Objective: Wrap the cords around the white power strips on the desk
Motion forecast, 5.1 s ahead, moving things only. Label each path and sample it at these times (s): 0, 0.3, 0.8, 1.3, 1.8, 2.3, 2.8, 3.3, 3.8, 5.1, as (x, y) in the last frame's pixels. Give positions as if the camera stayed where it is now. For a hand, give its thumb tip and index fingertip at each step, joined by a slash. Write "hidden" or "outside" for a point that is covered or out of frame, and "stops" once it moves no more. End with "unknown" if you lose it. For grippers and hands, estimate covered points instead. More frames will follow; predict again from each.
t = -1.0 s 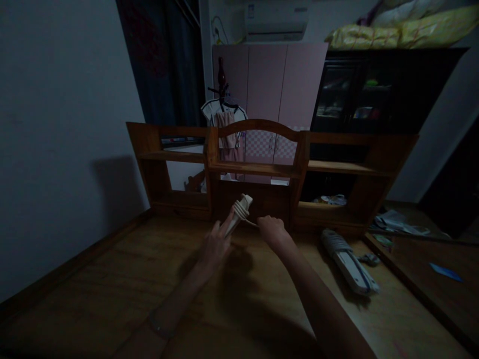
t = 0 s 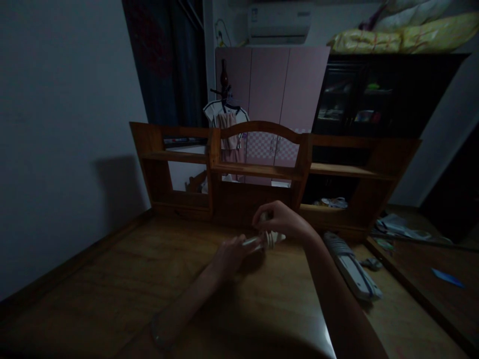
white power strip with cream cord: (258, 242) (269, 249) (269, 250) (267, 244) (244, 234) (251, 239) (241, 248) (240, 247) (242, 250) (245, 252)
left hand: (243, 252)/(261, 239) (250, 257)/(262, 237) (250, 257)/(263, 248) (254, 258)/(262, 237) (246, 238)/(248, 236) (257, 248)/(251, 232) (244, 235)/(241, 226) (240, 232)/(243, 231) (242, 233)/(241, 222) (240, 233)/(245, 229)
right hand: (258, 228)/(255, 226) (264, 222)/(262, 217) (270, 222)/(265, 220) (266, 218)/(263, 219) (261, 215)/(259, 224) (259, 226)/(259, 229) (250, 234)/(250, 233) (249, 238)/(248, 233) (249, 240)/(246, 232) (247, 245)/(248, 236)

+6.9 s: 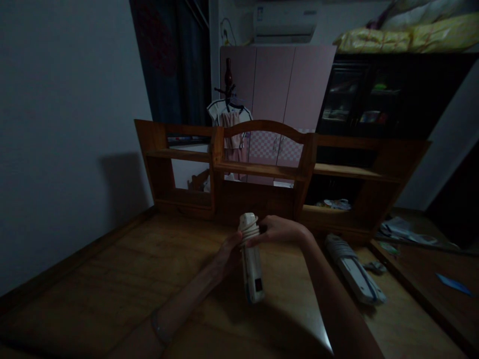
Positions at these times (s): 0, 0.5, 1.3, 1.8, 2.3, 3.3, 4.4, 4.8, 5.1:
left hand: (242, 231)/(252, 233) (242, 233)/(251, 234) (250, 241)/(253, 234) (246, 237)/(249, 231) (246, 237)/(247, 229) (244, 235)/(244, 228) (246, 236)/(244, 227) stops
right hand: (253, 246)/(256, 241) (252, 245)/(256, 242) (258, 246)/(261, 242) (259, 235)/(264, 238) (264, 232)/(259, 227) (261, 230)/(254, 223) (263, 233)/(259, 228) stops

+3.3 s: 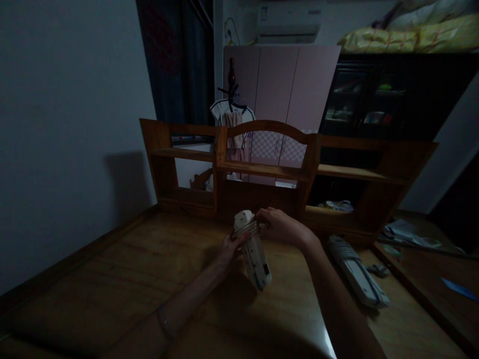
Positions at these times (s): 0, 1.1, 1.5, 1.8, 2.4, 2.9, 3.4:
white power strip with cream cord: (253, 250) (251, 250) (251, 251) (251, 251) (247, 246) (314, 267) hidden
left hand: (246, 234)/(246, 227) (249, 235)/(247, 227) (251, 236)/(246, 224) (251, 236)/(245, 224) (249, 231)/(246, 225) (325, 250)/(313, 246) unknown
right hand: (264, 229)/(257, 222) (266, 232)/(261, 227) (265, 232)/(263, 227) (266, 231)/(263, 226) (280, 226)/(274, 219) (418, 259)/(414, 281) (417, 262)/(409, 278)

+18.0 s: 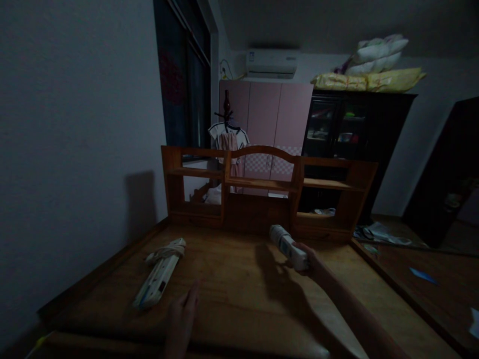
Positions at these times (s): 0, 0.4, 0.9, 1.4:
white power strip with grey cord: (289, 247) (225, 238) (200, 242) (195, 236)
right hand: (294, 242)/(288, 253) (230, 232)/(225, 241) (199, 245)/(204, 231) (206, 244)/(201, 228)

